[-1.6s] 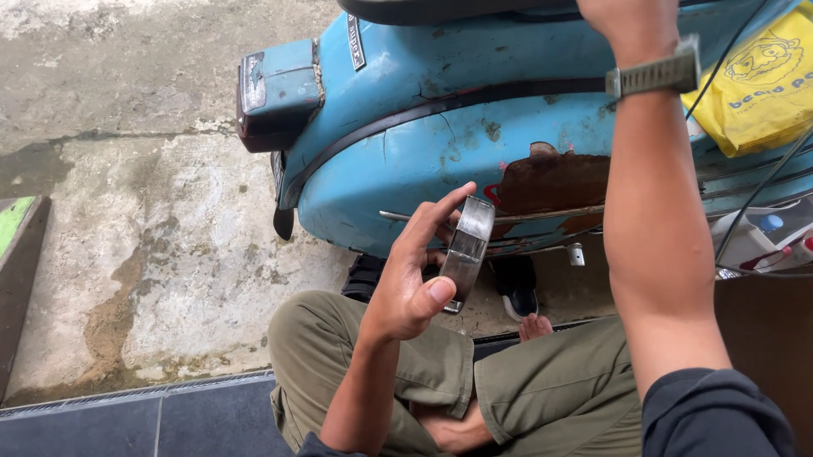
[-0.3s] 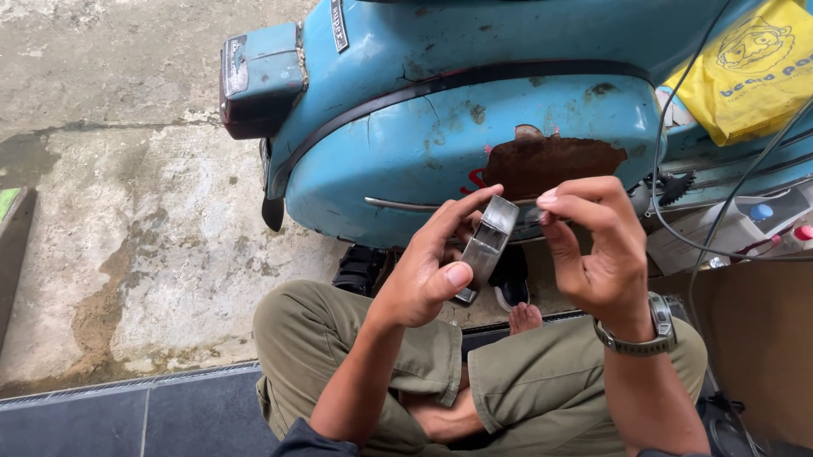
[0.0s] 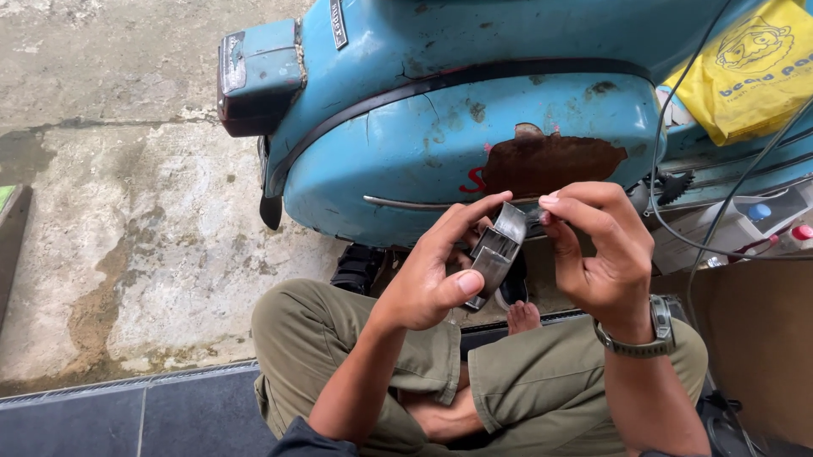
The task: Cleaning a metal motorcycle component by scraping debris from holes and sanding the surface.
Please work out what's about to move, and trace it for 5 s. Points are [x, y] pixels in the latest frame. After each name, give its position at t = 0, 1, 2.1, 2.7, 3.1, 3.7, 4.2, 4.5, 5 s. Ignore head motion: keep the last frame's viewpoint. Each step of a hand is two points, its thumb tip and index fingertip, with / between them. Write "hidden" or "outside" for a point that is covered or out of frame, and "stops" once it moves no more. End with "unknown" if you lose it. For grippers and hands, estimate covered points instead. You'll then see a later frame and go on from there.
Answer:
round metal clutch basket with holes: [493, 254] [500, 258] [510, 260] [506, 259] [509, 262] [507, 268] [504, 268] [499, 267] [481, 264]
small red-handled scrubbing tool: [545, 217] [551, 225] [555, 222] [550, 220] [550, 220] [544, 233] [538, 259] [558, 241] [604, 222]
left hand: [481, 289]/[501, 195] [489, 293]/[505, 199] [496, 294]/[510, 203] [496, 290]/[507, 202] [496, 294]/[515, 209] [490, 301]/[512, 209] [489, 303]/[510, 212] [486, 296]/[506, 211] [465, 290]/[495, 207]
right hand: [546, 213]/[542, 202] [541, 229]/[536, 218] [551, 225]/[551, 207] [550, 227]/[546, 215] [553, 227]/[550, 213] [550, 241]/[545, 219] [551, 252]/[540, 236] [544, 257]/[530, 244] [596, 225]/[595, 208]

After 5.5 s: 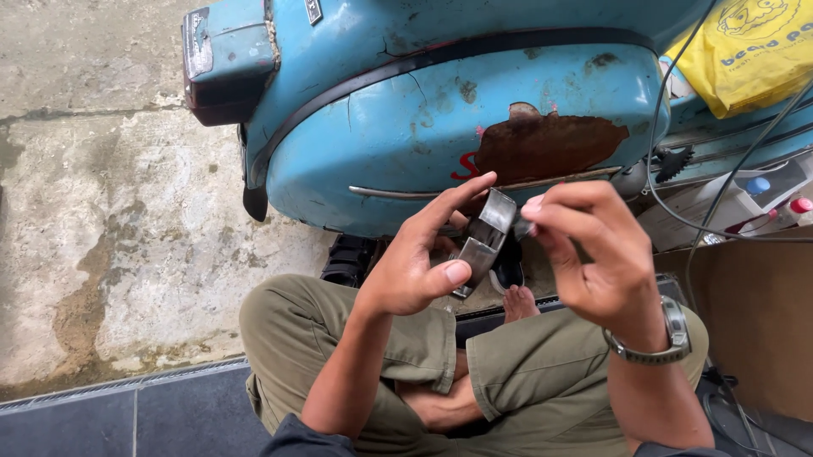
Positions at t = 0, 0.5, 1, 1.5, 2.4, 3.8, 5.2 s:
round metal clutch basket with holes: [484, 241] [488, 250] [490, 255] [495, 260] stops
small red-handled scrubbing tool: [530, 228] [536, 219] [549, 213] [552, 209] [546, 209] [546, 210] [540, 219]
left hand: [466, 275]/[487, 181] [469, 284]/[494, 189] [471, 285]/[501, 196] [477, 291]/[505, 203] stops

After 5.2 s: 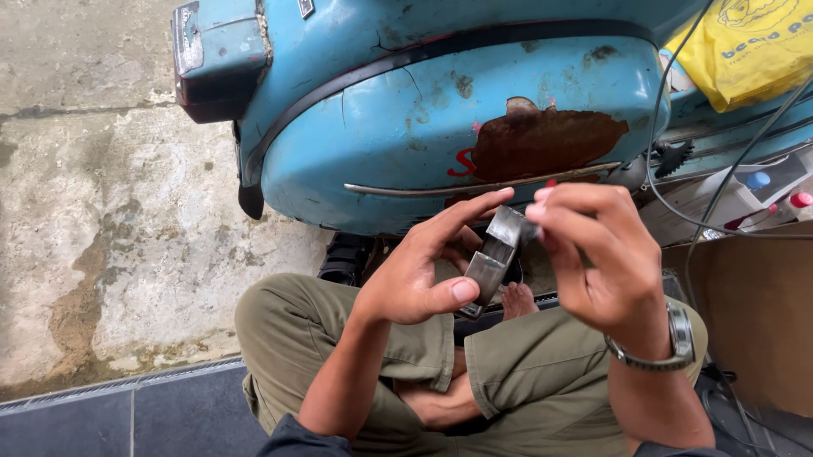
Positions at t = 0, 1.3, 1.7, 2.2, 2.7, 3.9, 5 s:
small red-handled scrubbing tool: [540, 216] [547, 209] [547, 206] [542, 213] [533, 211] [534, 209] [559, 194]
left hand: [474, 289]/[503, 195] [477, 288]/[504, 193] [477, 284]/[506, 196] [464, 254]/[507, 196] [459, 237]/[511, 203] [462, 236]/[515, 213] [463, 234]/[513, 215]
right hand: [543, 228]/[532, 214] [537, 241]/[527, 228] [544, 225]/[532, 212] [526, 232]/[518, 220] [538, 211]/[528, 197] [539, 210]/[525, 196] [531, 217]/[517, 204]

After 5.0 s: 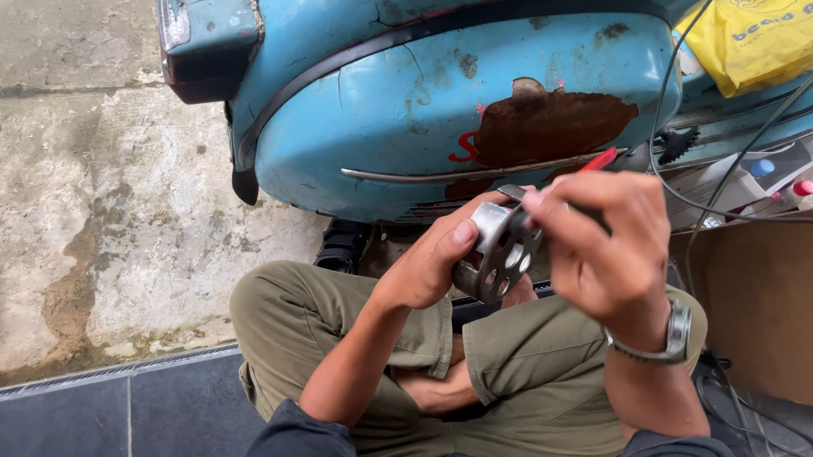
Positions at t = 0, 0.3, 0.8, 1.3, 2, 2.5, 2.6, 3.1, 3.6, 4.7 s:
small red-handled scrubbing tool: [569, 185] [567, 185] [555, 205] [553, 202] [556, 206] [557, 207] [557, 202] [552, 203] [535, 202] [525, 224]
right hand: [539, 209]/[526, 195] [541, 207]/[526, 193] [522, 228]/[512, 211] [532, 218]/[518, 202] [527, 223]/[512, 210] [526, 219]/[514, 205] [528, 219]/[512, 208] [528, 215]/[518, 200] [544, 204]/[530, 190] [534, 214]/[522, 199]

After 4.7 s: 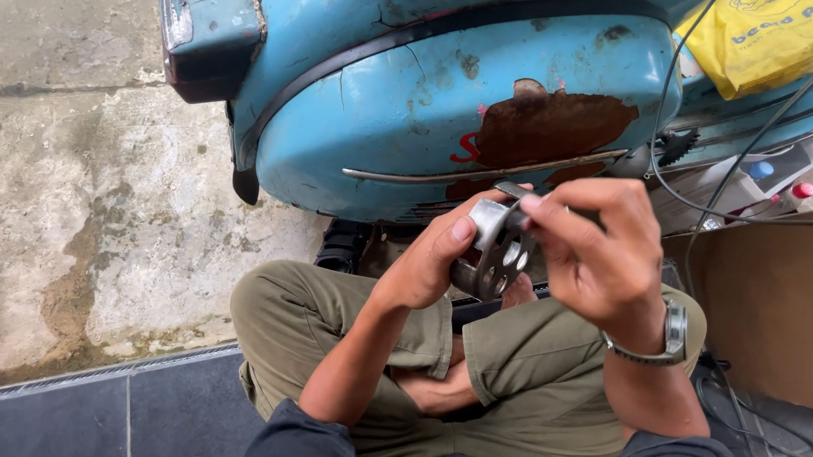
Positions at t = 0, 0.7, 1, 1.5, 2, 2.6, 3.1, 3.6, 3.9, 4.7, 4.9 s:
small red-handled scrubbing tool: [531, 222] [546, 199] [545, 199] [537, 218] [539, 216] [542, 212] [549, 198] [536, 225] [540, 219] [553, 202] [546, 215]
left hand: [468, 225]/[519, 204] [478, 229]/[524, 198] [476, 231]/[523, 195] [474, 230]/[522, 194] [479, 237]/[522, 193] [476, 240]/[519, 190] [480, 246]/[522, 193] [477, 247]/[518, 189] [479, 251]/[519, 188] [488, 265]/[523, 188] [486, 263]/[518, 183]
right hand: [540, 213]/[528, 198] [555, 204]/[544, 187] [552, 203]/[541, 188] [547, 211]/[536, 192] [545, 213]/[536, 195] [547, 212]/[541, 192] [557, 202]/[549, 181] [546, 218]/[538, 200] [548, 215]/[543, 194] [562, 203]/[552, 179] [556, 207]/[546, 189]

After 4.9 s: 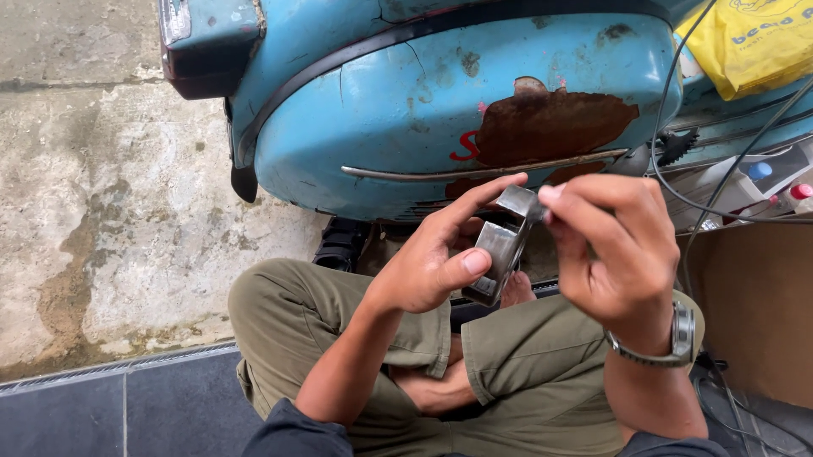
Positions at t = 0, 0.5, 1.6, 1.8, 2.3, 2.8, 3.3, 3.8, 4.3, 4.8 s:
small red-handled scrubbing tool: [546, 215] [549, 189] [563, 188] [559, 195] [557, 192] [553, 200] [549, 205] [552, 198] [556, 202] [551, 205]
left hand: [487, 262]/[518, 182] [484, 257]/[513, 176] [496, 277]/[521, 184] [492, 272]/[514, 178] [493, 273]/[516, 177] [491, 264]/[513, 172] stops

